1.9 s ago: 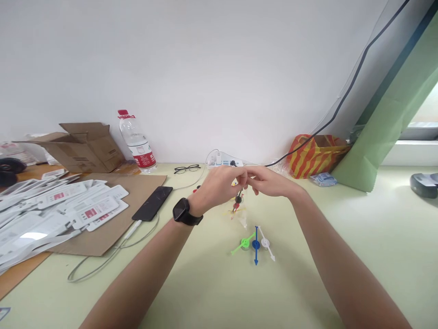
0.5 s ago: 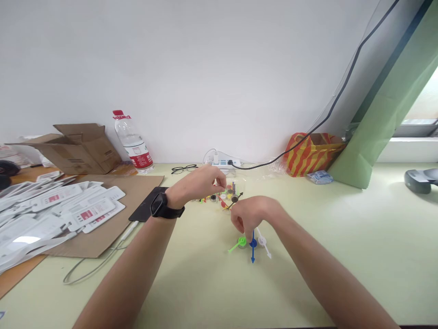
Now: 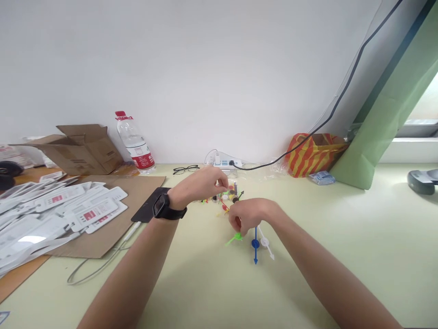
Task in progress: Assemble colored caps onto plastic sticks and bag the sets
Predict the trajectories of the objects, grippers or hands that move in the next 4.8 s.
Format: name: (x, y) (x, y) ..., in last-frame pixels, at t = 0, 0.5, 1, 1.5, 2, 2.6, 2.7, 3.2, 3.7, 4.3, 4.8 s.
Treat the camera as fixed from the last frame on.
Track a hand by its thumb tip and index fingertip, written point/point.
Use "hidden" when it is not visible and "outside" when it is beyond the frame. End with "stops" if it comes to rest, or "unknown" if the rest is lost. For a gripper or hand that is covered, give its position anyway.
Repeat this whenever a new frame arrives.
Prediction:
green arrow spinner with cap: (237, 237) (249, 181) (245, 183) (238, 187) (234, 198) (233, 198) (233, 198) (232, 198) (232, 198) (233, 199) hidden
blue arrow spinner with cap: (255, 244) (255, 244) (255, 244) (255, 244) (255, 244) (255, 244) (255, 244) (250, 232) (246, 162) (236, 182) (230, 200)
white arrow spinner with cap: (265, 242) (265, 242) (265, 242) (265, 242) (265, 242) (265, 242) (265, 242) (258, 237) (245, 169) (238, 186) (234, 197)
left hand: (224, 189)/(226, 193) (227, 187)/(231, 192) (234, 190)/(237, 196) (230, 189)/(233, 197) (228, 181)/(229, 187) (226, 187)/(228, 192) stops
right hand: (247, 237)/(244, 235) (253, 180)/(256, 185) (250, 179)/(250, 183) (248, 179)/(240, 185) (247, 170)/(246, 173) (257, 241)/(254, 231) (258, 239)/(254, 232) (253, 230)/(251, 229) (254, 164)/(251, 163) (245, 180)/(238, 185) (243, 189)/(241, 187)

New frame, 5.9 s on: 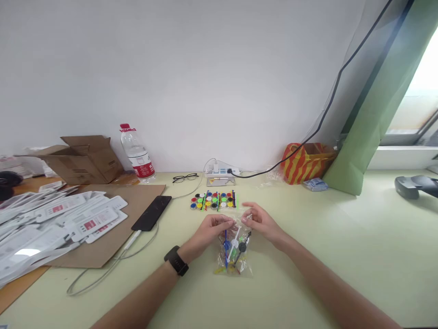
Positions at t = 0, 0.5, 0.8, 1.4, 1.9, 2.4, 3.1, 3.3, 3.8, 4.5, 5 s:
clear plastic bag: (233, 249) (234, 252) (237, 249) (234, 245) (240, 254) (234, 243) (240, 257) (236, 254) (233, 241) (239, 252) (237, 246)
green arrow spinner with cap: (235, 253) (235, 256) (237, 252) (236, 247) (241, 258) (237, 246) (240, 260) (237, 257) (235, 244) (240, 254) (238, 248)
blue arrow spinner with cap: (227, 245) (226, 248) (228, 247) (227, 243) (232, 250) (227, 241) (232, 252) (229, 249) (226, 237) (231, 247) (230, 242)
black arrow spinner with cap: (242, 247) (242, 249) (245, 247) (243, 244) (248, 250) (243, 242) (249, 254) (245, 251) (241, 238) (247, 248) (245, 241)
left hand: (236, 222)/(238, 229) (231, 223)/(231, 219) (228, 221)/(231, 220) (230, 218)/(228, 213) (237, 226)/(238, 219) (227, 217)/(230, 216) (238, 228)/(239, 221) (236, 227)/(237, 228) (227, 217)/(227, 215) (235, 226)/(231, 222) (233, 223)/(233, 230)
right hand: (242, 220)/(241, 206) (242, 222)/(238, 221) (247, 218)/(241, 218) (245, 218)/(241, 216) (240, 222)/(242, 227) (245, 219)/(240, 217) (238, 223)/(238, 231) (238, 225)/(239, 229) (246, 217)/(241, 215) (239, 224)/(238, 228) (243, 221)/(248, 230)

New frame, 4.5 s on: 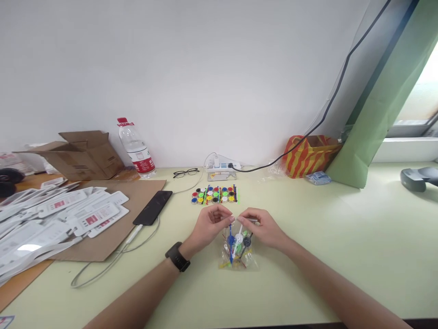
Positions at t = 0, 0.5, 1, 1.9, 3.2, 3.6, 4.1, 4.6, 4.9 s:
clear plastic bag: (239, 245) (237, 239) (241, 250) (234, 252) (238, 249) (266, 209) (295, 203) (324, 197) (324, 197)
blue arrow spinner with cap: (231, 240) (230, 235) (233, 244) (225, 246) (231, 242) (262, 204) hidden hidden hidden
white arrow spinner with cap: (239, 239) (237, 233) (241, 241) (233, 242) (240, 241) (268, 206) hidden hidden hidden
black arrow spinner with cap: (247, 241) (245, 234) (249, 245) (241, 243) (248, 245) (274, 210) hidden hidden hidden
left hand: (235, 220)/(231, 216) (233, 217)/(233, 223) (237, 223)/(237, 227) (236, 223)/(235, 229) (233, 223)/(233, 223) (231, 218)/(231, 225) (232, 220)/(232, 227) (233, 222)/(232, 229) (234, 227)/(236, 229)
right hand: (239, 218)/(237, 221) (242, 215)/(248, 224) (237, 223)/(240, 234) (237, 225)/(240, 230) (241, 223)/(244, 229) (275, 195)/(275, 199) (297, 200)/(294, 203) (294, 201)/(298, 197) (250, 212)/(247, 197)

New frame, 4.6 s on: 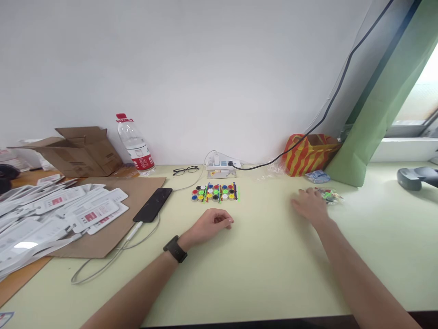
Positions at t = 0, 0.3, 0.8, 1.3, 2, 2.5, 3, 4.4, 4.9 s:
red arrow stick: hidden hidden hidden hidden hidden hidden (259, 232) (254, 221) hidden
left hand: (234, 220)/(233, 228) (235, 225)/(237, 228) (240, 200)/(235, 183) (246, 201)/(243, 189) (258, 260)/(271, 243) (259, 258)/(274, 247) (250, 245)/(251, 224) (243, 230)/(247, 216) (245, 233)/(248, 221)
right hand: (294, 201)/(298, 196) (250, 211)/(248, 196) (241, 204)/(241, 188) (250, 198)/(243, 190) (237, 204)/(231, 190) (226, 189)/(224, 188) (240, 192)/(241, 197) (262, 220)/(260, 221) (255, 230)/(254, 233)

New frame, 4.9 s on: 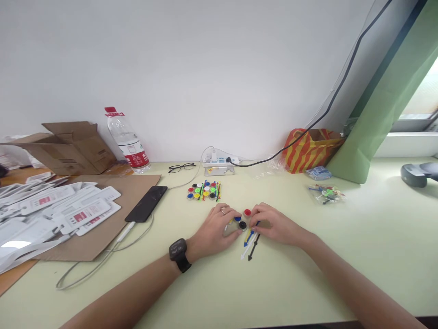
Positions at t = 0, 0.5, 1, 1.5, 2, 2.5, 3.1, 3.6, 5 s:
blue round cap: (237, 218) (239, 218) (235, 213) (239, 215) (238, 216) (238, 219) (240, 219) (239, 216) (227, 205)
blue arrow stick: (249, 236) (253, 230) (251, 223) (238, 219) (241, 218) (240, 221) (241, 223) (239, 217) (225, 208)
black arrow stick: (254, 246) (254, 246) (254, 246) (254, 246) (254, 246) (254, 246) (254, 246) (254, 246) (251, 236)
left hand: (242, 233)/(245, 220) (239, 223)/(246, 217) (239, 218)/(241, 211) (245, 226)/(246, 213) (244, 222)/(247, 216) (241, 224)/(245, 222) (239, 219)/(243, 217) (238, 216)/(240, 212) (226, 203)/(227, 208)
right hand: (253, 230)/(251, 232) (259, 228)/(260, 230) (257, 222)/(259, 225) (247, 218)/(243, 220) (248, 219)/(247, 222) (248, 220)/(246, 224) (252, 215)/(247, 209) (267, 202)/(279, 233) (258, 241)/(259, 239)

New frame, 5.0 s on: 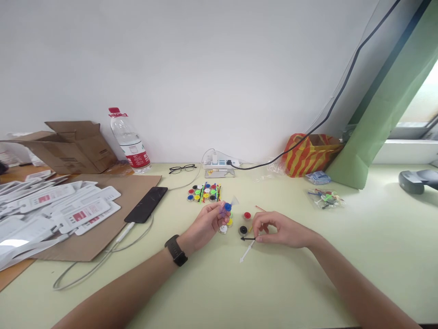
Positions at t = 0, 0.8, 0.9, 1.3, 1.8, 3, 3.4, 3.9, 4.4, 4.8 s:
blue round cap: (228, 207) (226, 205) (226, 204) (226, 204) (226, 205) (225, 205) (229, 211) (242, 240) stops
black round cap: (244, 229) (244, 229) (244, 229) (244, 229) (244, 229) hidden hidden (252, 209) (243, 212) (240, 214)
blue arrow stick: (228, 209) (226, 207) (226, 205) (226, 204) (228, 206) (226, 207) (231, 208) (243, 238) stops
black arrow stick: (253, 239) (242, 225) (241, 228) (241, 228) (242, 228) (244, 230) (244, 229) (252, 207) (243, 212) (239, 213)
left hand: (227, 205)/(228, 210) (225, 202)/(227, 206) (224, 202)/(227, 206) (224, 202)/(228, 206) (224, 203)/(228, 206) (223, 202)/(225, 205) (231, 214)/(221, 213) (244, 247)/(247, 242) (239, 226)/(238, 210) (240, 221)/(239, 214)
right hand: (258, 244)/(259, 242) (246, 223)/(245, 226) (244, 226)/(243, 228) (242, 228)/(244, 226) (243, 228)/(246, 226) (245, 235)/(249, 236) (245, 233)/(250, 237) (255, 211)/(252, 212) (250, 216)/(245, 214) (250, 216)/(246, 207)

